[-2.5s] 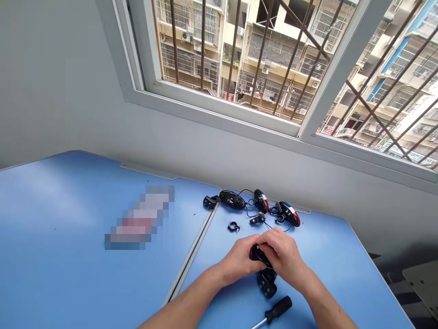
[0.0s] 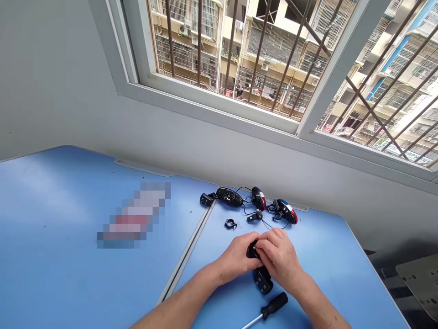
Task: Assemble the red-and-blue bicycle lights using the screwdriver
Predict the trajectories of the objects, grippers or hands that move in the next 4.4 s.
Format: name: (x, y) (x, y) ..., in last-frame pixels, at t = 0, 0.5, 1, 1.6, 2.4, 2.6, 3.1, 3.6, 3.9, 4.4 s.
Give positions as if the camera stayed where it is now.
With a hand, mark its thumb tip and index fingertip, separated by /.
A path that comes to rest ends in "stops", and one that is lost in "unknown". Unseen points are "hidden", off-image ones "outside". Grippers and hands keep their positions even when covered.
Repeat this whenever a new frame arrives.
black oval bicycle light: (256, 252) (255, 252) (254, 252) (254, 252) (255, 252) (255, 252) (255, 252) (254, 252) (255, 252) (265, 249)
right hand: (261, 245)/(256, 252) (261, 246)/(253, 253) (261, 246)/(254, 254) (260, 247)/(253, 255) (261, 247)/(255, 254) (260, 247)/(255, 255) (261, 249)/(255, 256) (262, 250)/(254, 255) (262, 251)/(252, 251) (283, 237)/(280, 241)

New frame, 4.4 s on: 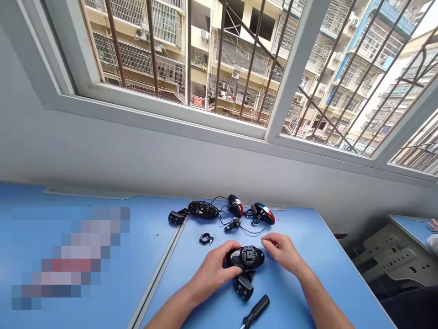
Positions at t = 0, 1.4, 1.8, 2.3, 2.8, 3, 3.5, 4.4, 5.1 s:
left hand: (237, 271)/(244, 256) (237, 266)/(244, 246) (238, 265)/(243, 245) (237, 265)/(243, 244) (236, 267)/(243, 246) (238, 265)/(243, 246) (237, 262)/(242, 243) (237, 261)/(242, 244) (232, 258)/(242, 242)
right hand: (262, 241)/(260, 246) (259, 249)/(257, 251) (261, 243)/(256, 248) (260, 248)/(262, 248) (262, 254)/(258, 249) (261, 252)/(258, 248) (262, 244)/(257, 244) (257, 248)/(256, 247) (258, 250)/(257, 247)

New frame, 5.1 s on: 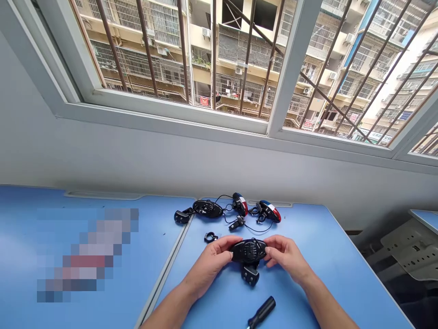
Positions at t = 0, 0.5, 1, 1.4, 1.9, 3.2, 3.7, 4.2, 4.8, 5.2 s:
black oval bicycle light: (248, 250) (248, 251) (249, 250) (248, 249) (247, 251) (244, 256) (242, 253) (236, 243) (202, 260) (140, 291)
black-handled screwdriver: (260, 314) (260, 314) (260, 314) (260, 314) (260, 314) (260, 314) (260, 314) (260, 314) (258, 311) (283, 292)
black wired button switch with clamp: (250, 274) (250, 274) (250, 274) (250, 274) (250, 274) (250, 274) (250, 274) (250, 274) (250, 274) (216, 280)
left hand: (235, 258)/(245, 241) (234, 258)/(243, 240) (236, 257)/(244, 239) (236, 256)/(244, 238) (234, 258)/(243, 239) (240, 272)/(247, 241) (243, 267)/(246, 243) (238, 255)/(238, 232) (210, 271)/(210, 243) (147, 294)/(150, 266)
right hand: (262, 249)/(262, 245) (261, 250)/(261, 246) (263, 247)/(262, 246) (263, 247)/(262, 246) (261, 249)/(262, 246) (259, 250)/(257, 250) (265, 247)/(263, 241) (273, 310)/(267, 283) (279, 316)/(271, 311) (293, 297)/(294, 303)

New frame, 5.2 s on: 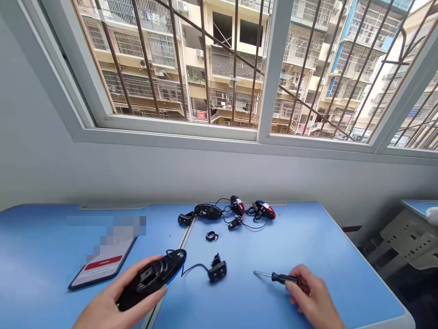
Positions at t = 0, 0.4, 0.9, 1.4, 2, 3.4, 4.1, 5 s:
black oval bicycle light: (152, 279) (197, 273) (239, 268) (244, 260) stops
black-handled screwdriver: (278, 278) (238, 286) (285, 260) (267, 222) (270, 232) (262, 236) stops
black wired button switch with clamp: (217, 271) (215, 260) (214, 249) stops
right hand: (287, 281)/(288, 287) (244, 298)/(243, 298) (293, 261)/(294, 260) (278, 218)/(275, 214) (280, 231)/(278, 221) (269, 239)/(265, 226) (268, 244)/(266, 231) (268, 238)/(266, 230)

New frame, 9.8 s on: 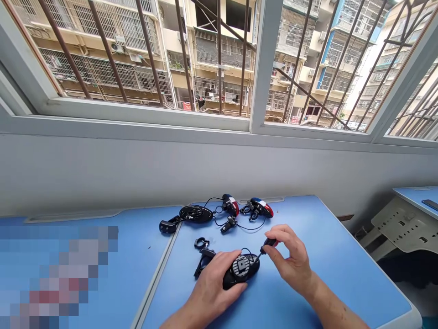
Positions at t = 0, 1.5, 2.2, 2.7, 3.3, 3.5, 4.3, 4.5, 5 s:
black oval bicycle light: (241, 271) (242, 271) (241, 274) (253, 288) (257, 290) (257, 290) (257, 296) (250, 286) (238, 277)
black-handled screwdriver: (268, 246) (265, 245) (263, 246) (262, 244) (257, 250) (257, 252) (276, 238) (278, 238) (269, 244)
left hand: (237, 283)/(244, 255) (236, 285)/(244, 256) (237, 290)/(243, 259) outside/(253, 271) (248, 301)/(249, 254) (251, 307)/(249, 249) (252, 313)/(259, 275) (243, 300)/(250, 280) (235, 289)/(240, 265)
right hand: (270, 245)/(266, 237) (268, 245)/(264, 233) (268, 247)/(263, 236) (269, 246)/(264, 232) (265, 254)/(261, 234) (264, 256)/(261, 236) (281, 237)/(282, 219) (282, 236)/(284, 216) (273, 247)/(273, 228)

